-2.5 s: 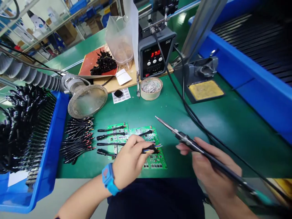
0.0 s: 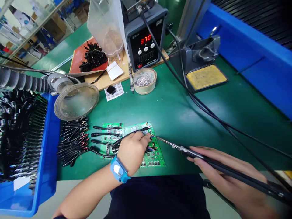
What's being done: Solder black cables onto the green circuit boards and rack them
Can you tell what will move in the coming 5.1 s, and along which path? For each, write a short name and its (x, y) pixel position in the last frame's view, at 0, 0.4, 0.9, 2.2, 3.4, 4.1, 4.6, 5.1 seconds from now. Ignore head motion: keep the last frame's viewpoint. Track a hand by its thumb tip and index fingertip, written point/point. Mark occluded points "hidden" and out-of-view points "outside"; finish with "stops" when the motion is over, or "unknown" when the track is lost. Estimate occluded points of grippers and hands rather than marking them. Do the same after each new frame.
soldering iron: (219, 166) (217, 166) (214, 171) (216, 168) (216, 165) (218, 158) (211, 159) (201, 154)
green circuit board panel: (149, 147) (149, 147) (149, 147) (149, 147) (149, 147) (148, 146) (133, 143) (134, 139)
black cable: (147, 137) (148, 137) (148, 136) (149, 135) (122, 136) (122, 134) (126, 130) (126, 130)
black cable: (148, 150) (149, 150) (152, 149) (154, 148) (151, 148) (147, 150) (97, 138) (99, 131)
left hand: (146, 141)/(149, 134) (145, 142)/(149, 133) (145, 142)/(149, 134) (145, 141)/(148, 132) (145, 138)/(150, 134) (145, 136)/(150, 132) (107, 127)/(111, 117) (116, 128)/(113, 110)
right hand: (197, 158)/(192, 151) (196, 158)/(191, 151) (195, 162)/(190, 155) (195, 159)/(190, 151) (194, 157)/(189, 147) (201, 155)/(201, 143) (185, 150)/(188, 137) (174, 145)/(180, 130)

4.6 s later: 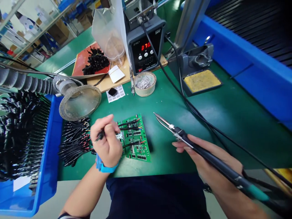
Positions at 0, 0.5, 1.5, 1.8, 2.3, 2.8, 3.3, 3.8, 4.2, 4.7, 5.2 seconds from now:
soldering iron: (208, 157) (198, 152) (188, 147) (191, 156) (217, 181) (214, 184) (212, 185) (214, 182) (213, 183) (212, 181) hidden
black cable: (101, 135) (104, 129) (154, 146) (153, 146) (147, 154) (147, 156) (147, 156) (148, 155) (147, 156) (145, 157) (147, 153)
left hand: (111, 126)/(115, 116) (119, 127)/(116, 110) (162, 148)/(164, 144) (159, 146)/(161, 147) (149, 158)/(149, 152) (150, 158)/(149, 153) (150, 158)/(149, 154) (150, 159)/(149, 155) (149, 158)/(150, 153) (147, 160)/(152, 155) (149, 160)/(153, 154)
right hand: (184, 149)/(186, 136) (173, 144)/(178, 130) (164, 143)/(162, 128) (166, 148)/(171, 136) (200, 177)/(197, 166) (197, 179)/(191, 169) (198, 177)/(190, 170) (200, 178)/(193, 171) (199, 177)/(190, 167) (197, 175)/(190, 168) unknown

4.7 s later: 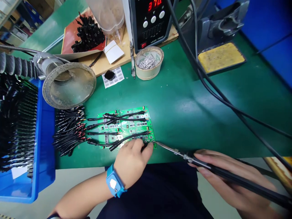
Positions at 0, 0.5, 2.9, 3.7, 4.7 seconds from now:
soldering iron: (219, 172) hidden (220, 176) (224, 179) (226, 179)
black cable: (145, 146) (147, 143) (146, 139) stops

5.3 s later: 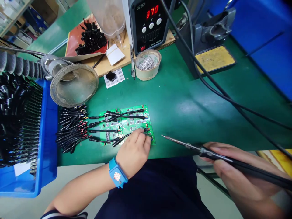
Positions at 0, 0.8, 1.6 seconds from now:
soldering iron: (226, 161) (278, 15) (254, 18)
green circuit board panel: (136, 123) (137, 125) (152, 136)
left hand: (149, 143)/(149, 136) (153, 142)/(155, 137) (136, 134)/(137, 121)
right hand: (212, 156)/(215, 150) (256, 5)/(242, 21) (161, 171)/(151, 163)

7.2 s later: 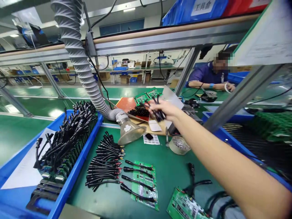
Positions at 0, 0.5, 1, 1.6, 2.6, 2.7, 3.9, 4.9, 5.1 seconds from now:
green circuit board panel: (189, 208) (189, 208) (189, 208) (189, 208) (189, 208) (189, 208) outside outside outside
green circuit board panel: (145, 184) (145, 184) (150, 182) (155, 199) (156, 198) (156, 197) outside outside outside
small green display board with cables: (148, 97) (141, 105) (141, 105) (141, 105) (141, 105) (141, 105) (141, 105) hidden hidden
right hand: (152, 102)/(150, 103) (182, 159)/(179, 157) (136, 197)/(130, 193) (159, 157)/(162, 157) outside/(163, 177) outside/(161, 179) outside (159, 218)/(134, 192) unknown

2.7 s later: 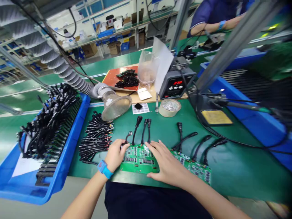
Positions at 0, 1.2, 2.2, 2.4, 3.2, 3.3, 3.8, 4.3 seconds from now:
green circuit board panel: (192, 168) (188, 181) (125, 195) (66, 212) (44, 175) (45, 174) (44, 179) (44, 179)
green circuit board panel: (139, 159) (189, 175) (117, 196) outside (40, 177) (42, 177) (42, 182) (42, 182)
left hand: (128, 145)/(128, 145) (187, 169)/(180, 162) (112, 217)/(120, 193) outside/(65, 179) (44, 172)/(39, 158) (46, 172)/(40, 159) (42, 170)/(41, 161) (15, 170)/(12, 172)
right hand: (148, 175)/(144, 143) (234, 207)/(226, 180) (130, 178)/(115, 161) unknown

